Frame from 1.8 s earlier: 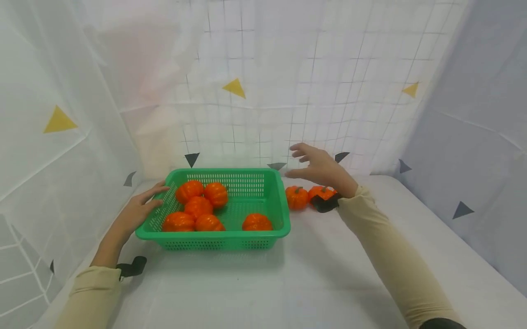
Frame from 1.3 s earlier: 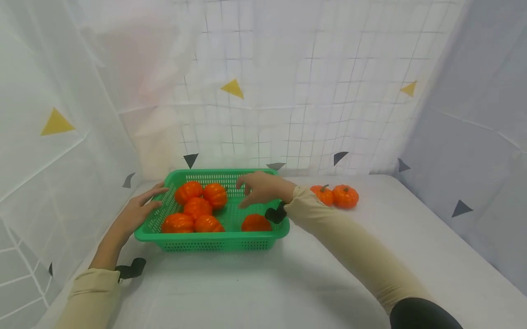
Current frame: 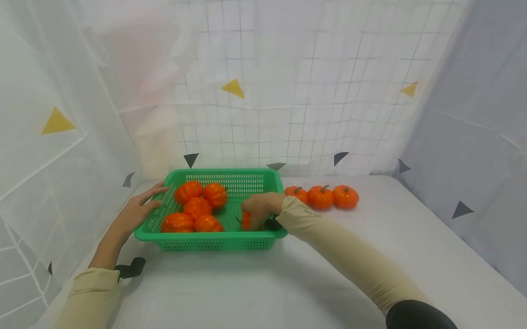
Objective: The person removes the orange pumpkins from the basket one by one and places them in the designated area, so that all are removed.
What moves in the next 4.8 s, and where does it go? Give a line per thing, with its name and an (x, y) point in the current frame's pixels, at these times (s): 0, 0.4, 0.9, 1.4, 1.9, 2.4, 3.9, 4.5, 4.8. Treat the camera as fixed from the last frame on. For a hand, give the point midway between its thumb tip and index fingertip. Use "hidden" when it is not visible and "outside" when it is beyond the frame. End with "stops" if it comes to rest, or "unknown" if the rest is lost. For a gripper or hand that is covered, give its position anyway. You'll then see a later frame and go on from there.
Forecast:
small orange pumpkin: (250, 220) (248, 211) (256, 198) (265, 193) (276, 192) (285, 192) (301, 207) (304, 211) (303, 212)
right hand: (255, 225) (253, 215) (257, 197) (267, 192) (277, 192) (286, 193) (304, 207) (307, 215) (307, 216)

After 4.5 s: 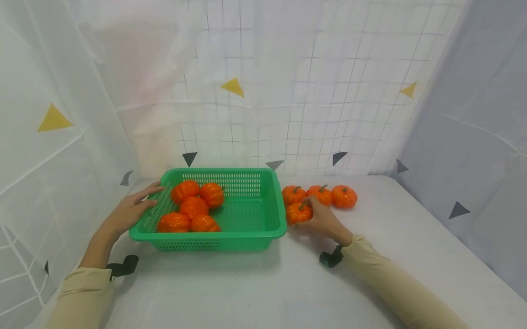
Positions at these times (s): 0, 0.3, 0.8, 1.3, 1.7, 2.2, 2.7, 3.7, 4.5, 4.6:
small orange pumpkin: (205, 226) (205, 226) (205, 226) (205, 226) (205, 226) (205, 226) (213, 221) (220, 218) (224, 201) (225, 198)
right hand: (304, 216) (303, 217) (305, 215) (278, 181) (228, 196) (212, 221) (217, 224) (222, 219) (226, 202) (229, 199)

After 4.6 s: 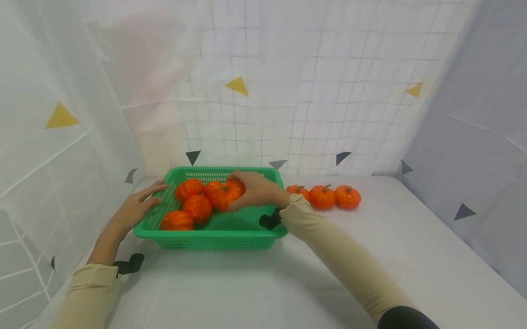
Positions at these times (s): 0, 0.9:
small orange pumpkin: (228, 196) (247, 189)
right hand: (232, 197) (250, 189)

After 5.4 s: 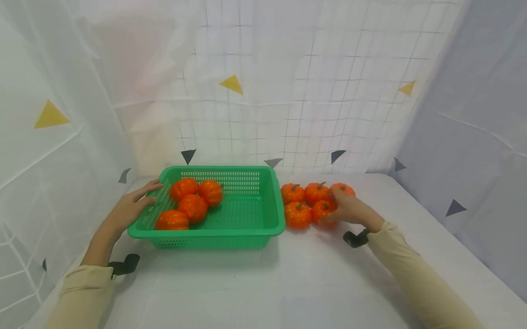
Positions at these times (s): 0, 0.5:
right hand: (327, 206) (278, 175)

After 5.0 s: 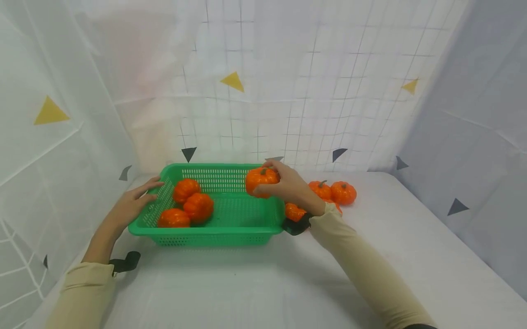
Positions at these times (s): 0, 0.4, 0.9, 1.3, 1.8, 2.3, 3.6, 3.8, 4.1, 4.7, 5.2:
small orange pumpkin: (262, 182) (272, 185) (289, 187) (305, 187) (329, 189) (343, 193) (354, 210) stops
right hand: (262, 178) (272, 182) (289, 185) (306, 185) (329, 186) (343, 189) (357, 209) (357, 209) (341, 190) (249, 181) (208, 193)

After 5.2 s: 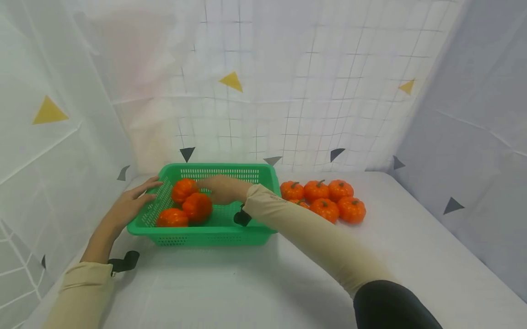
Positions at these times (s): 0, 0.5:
small orange pumpkin: (198, 207) (209, 210)
right hand: (207, 193) (209, 205)

